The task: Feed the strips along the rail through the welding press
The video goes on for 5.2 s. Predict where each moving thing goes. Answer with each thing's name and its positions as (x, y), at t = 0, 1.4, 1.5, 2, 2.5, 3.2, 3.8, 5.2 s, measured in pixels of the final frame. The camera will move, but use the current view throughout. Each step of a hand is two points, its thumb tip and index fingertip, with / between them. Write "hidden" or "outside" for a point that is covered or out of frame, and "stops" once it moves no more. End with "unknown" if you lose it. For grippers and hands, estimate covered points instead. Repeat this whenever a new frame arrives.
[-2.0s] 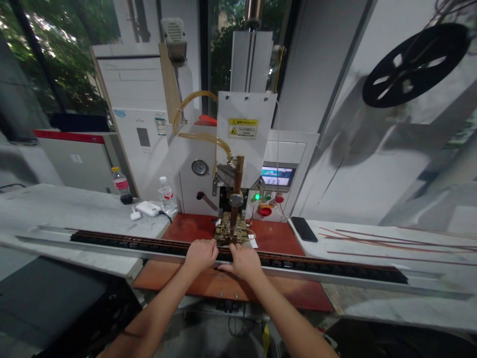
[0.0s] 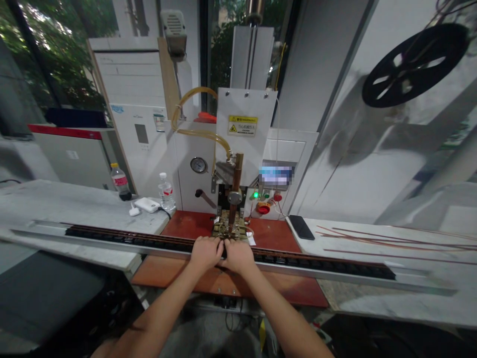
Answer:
left hand: (223, 242)/(218, 246) (213, 242)/(210, 246) stops
right hand: (216, 260)/(227, 247) (234, 268)/(242, 246) (232, 266)/(242, 247) (220, 267)/(230, 247) (212, 263)/(226, 245) (209, 259)/(221, 245) (215, 262)/(228, 247) (220, 263)/(233, 248)

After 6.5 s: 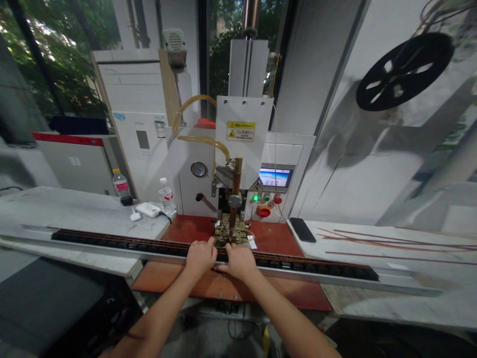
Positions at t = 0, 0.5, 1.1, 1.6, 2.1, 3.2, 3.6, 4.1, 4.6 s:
long metal rail with black and copper strips: (211, 255) (209, 255) (208, 255) (208, 254) (208, 255) (204, 254) (203, 254) (201, 254) (197, 254)
left hand: (213, 247)/(212, 245) (213, 247)/(211, 246) (213, 247)/(212, 246) (213, 247)/(212, 246) (212, 246)/(212, 244) (213, 245)/(209, 249) (209, 245)/(207, 247) (224, 247)/(219, 251) (220, 247)/(217, 251)
right hand: (214, 268)/(228, 253) (213, 266)/(222, 252) (211, 268)/(220, 251) (210, 263)/(218, 249) (211, 267)/(221, 250) (222, 271)/(234, 250) (222, 267)/(235, 252) (220, 267)/(232, 252) (223, 267)/(235, 253)

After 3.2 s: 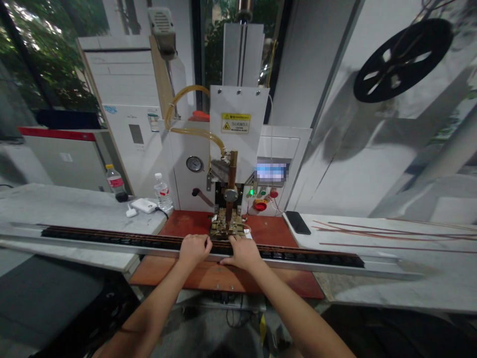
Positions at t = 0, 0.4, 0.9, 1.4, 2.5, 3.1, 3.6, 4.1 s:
long metal rail with black and copper strips: (201, 248) (200, 248) (197, 247) (194, 248) (191, 247) (193, 248) (188, 247) (182, 246)
left hand: (210, 239)/(206, 243) (205, 239)/(204, 241) (221, 240)/(216, 245) (217, 240)/(214, 245) (216, 241)/(213, 245) (216, 240)/(212, 245) (212, 239)/(209, 244) (205, 239)/(204, 243)
right hand: (219, 263)/(231, 243) (219, 259)/(232, 245) (217, 260)/(229, 245) (220, 260)/(232, 246) (223, 263)/(233, 245) (210, 256)/(222, 244) (214, 259)/(227, 245) (217, 261)/(231, 245)

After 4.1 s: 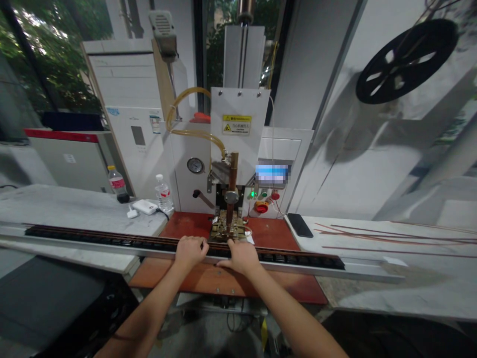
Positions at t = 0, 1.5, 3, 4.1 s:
right hand: (217, 264)/(231, 248) (215, 263)/(229, 248) (237, 267)/(240, 244) (211, 263)/(223, 245)

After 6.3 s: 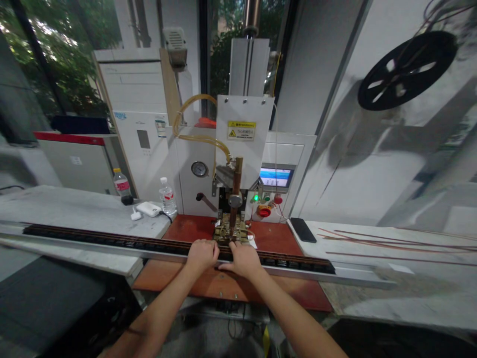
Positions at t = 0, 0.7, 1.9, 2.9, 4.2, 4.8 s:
long metal rail with black and copper strips: (174, 252) (172, 250) (170, 250) (164, 249) (156, 249) (154, 248)

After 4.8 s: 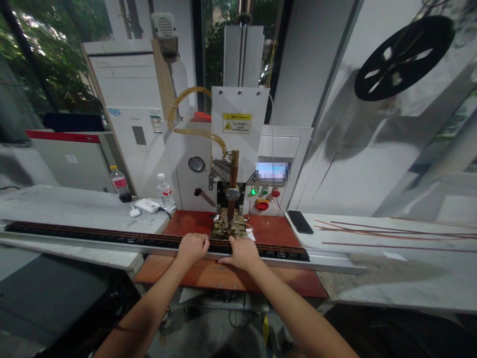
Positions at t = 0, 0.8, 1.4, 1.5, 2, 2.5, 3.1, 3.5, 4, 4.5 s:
long metal rail with black and copper strips: (153, 244) (152, 243) (148, 243) (148, 243) (148, 243) (137, 242) (133, 241) stops
left hand: (208, 239)/(206, 243) (221, 241)/(218, 245) (217, 241)/(215, 243) (217, 241)/(215, 243) (216, 241)/(213, 244) (210, 241)/(208, 243) (207, 240)/(206, 242) (207, 240)/(206, 243) (221, 241)/(217, 244) (219, 240)/(216, 245)

